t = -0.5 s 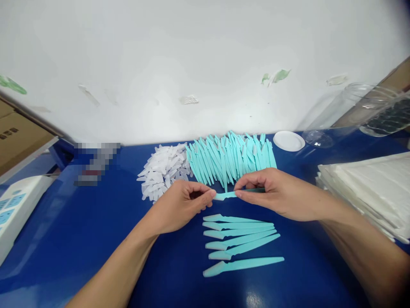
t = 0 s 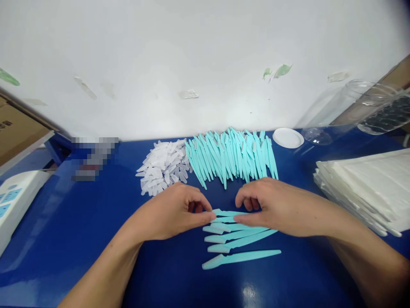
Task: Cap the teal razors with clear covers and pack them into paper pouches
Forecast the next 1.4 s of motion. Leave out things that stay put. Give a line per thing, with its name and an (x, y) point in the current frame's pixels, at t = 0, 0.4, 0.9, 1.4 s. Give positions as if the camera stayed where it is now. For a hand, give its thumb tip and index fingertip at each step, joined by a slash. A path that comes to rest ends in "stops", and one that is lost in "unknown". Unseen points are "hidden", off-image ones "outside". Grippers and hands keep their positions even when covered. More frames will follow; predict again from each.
teal razor: hidden hidden (237, 156) (237, 168)
left hand: (217, 217)/(212, 220) (184, 172)/(176, 176) (217, 216)/(215, 214) (179, 183)/(181, 178)
right hand: (235, 215)/(247, 216) (223, 163)/(231, 168) (235, 155)/(238, 162) (239, 174)/(244, 178)

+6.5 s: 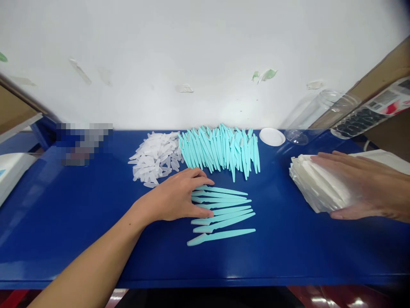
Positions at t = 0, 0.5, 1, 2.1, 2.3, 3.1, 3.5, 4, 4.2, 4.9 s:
teal razor: hidden hidden hidden hidden hidden hidden hidden (190, 153) (189, 152) (204, 145)
left hand: (214, 216)/(216, 185) (213, 212)/(216, 184) (210, 200)/(214, 184) (208, 202)/(212, 184) (210, 206)/(212, 183) (204, 190)/(208, 178) (165, 158)/(165, 158) (175, 169)/(180, 168) (173, 167)/(180, 167) (172, 169)/(177, 170)

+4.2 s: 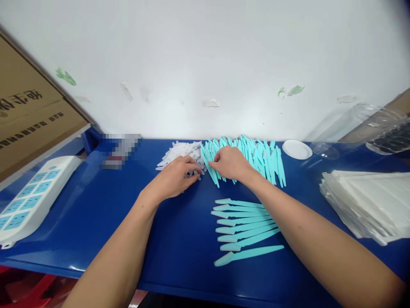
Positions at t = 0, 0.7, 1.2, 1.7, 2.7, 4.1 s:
teal razor: (212, 161) (231, 156) (243, 178) (241, 180) (243, 186) (248, 198)
clear razor cover: hidden (194, 176) (212, 176) (214, 177) (226, 184) hidden
left hand: (199, 175)/(204, 175) (198, 177)/(201, 177) (212, 172)/(211, 179) (216, 173)/(213, 179) (229, 181)/(227, 186) (237, 215)/(242, 197)
right hand: (211, 163)/(216, 169) (234, 162)/(233, 160) (242, 181)/(239, 182) (241, 183)/(238, 184) (240, 188)/(238, 189) (267, 242)/(257, 227)

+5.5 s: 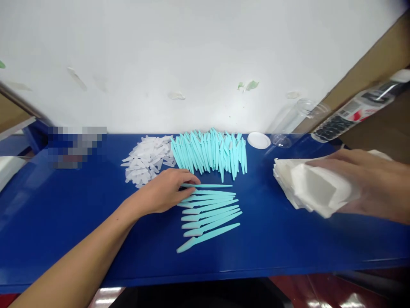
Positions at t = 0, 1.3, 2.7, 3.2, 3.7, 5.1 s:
teal razor: (210, 213) (210, 213) (210, 213) (210, 213) (210, 213) (191, 196)
teal razor: (206, 203) (206, 203) (206, 203) (165, 195) hidden hidden
teal razor: (209, 198) (179, 207) hidden hidden hidden hidden
white paper pouch: hidden (257, 237) (247, 249) (242, 240) (255, 240) (253, 228)
left hand: (196, 188)/(200, 187) (138, 212)/(143, 206) (196, 214)/(210, 207) (123, 206)/(133, 201) (194, 205)/(202, 196) (166, 202)/(167, 204)

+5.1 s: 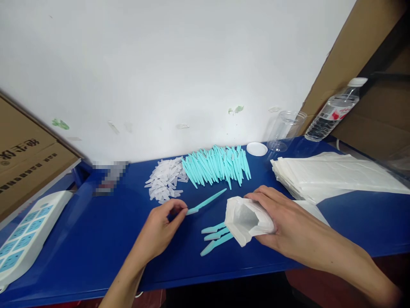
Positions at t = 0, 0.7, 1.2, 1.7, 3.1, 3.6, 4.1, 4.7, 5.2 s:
teal razor: (220, 240) (220, 240) (220, 240) (220, 240) hidden (209, 239) (242, 230) hidden hidden
teal razor: (218, 234) (218, 234) (218, 234) (218, 234) (234, 227) hidden hidden hidden hidden
teal razor: (216, 228) (215, 228) (190, 213) (202, 230) hidden hidden hidden hidden hidden
white paper pouch: (255, 217) (256, 219) (248, 221) (247, 219) (247, 226) (248, 225) (237, 224) (240, 236) (258, 222)
left hand: (186, 209)/(187, 211) (205, 224)/(212, 215) (162, 225)/(165, 221) (162, 245)/(168, 237) (209, 251)/(218, 245) (188, 248)/(191, 245) (215, 251)/(218, 213) (221, 196)/(230, 180) unknown
right hand: (261, 228)/(246, 210) (265, 233)/(246, 211) (257, 233)/(242, 216) (253, 234)/(239, 215) (252, 239)/(233, 216) (258, 237)/(237, 211) (252, 239)/(232, 202) (251, 191)/(237, 190) (267, 177)/(255, 182)

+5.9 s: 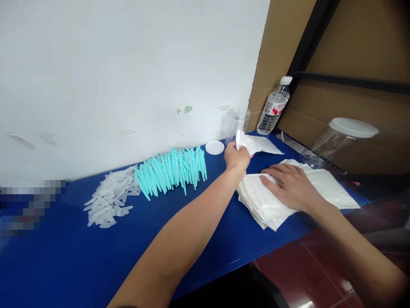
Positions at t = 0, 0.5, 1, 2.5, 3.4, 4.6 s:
teal razor: hidden hidden hidden (158, 208) (162, 202) (163, 200)
clear razor cover: hidden hidden hidden (124, 203) (143, 206) (137, 209)
white paper pouch: (243, 172) (257, 153) stops
right hand: (264, 178)/(262, 174) (271, 166)/(264, 162) (186, 177)/(194, 182) (164, 210)/(163, 213) (163, 205)/(161, 200) (164, 204)/(163, 196)

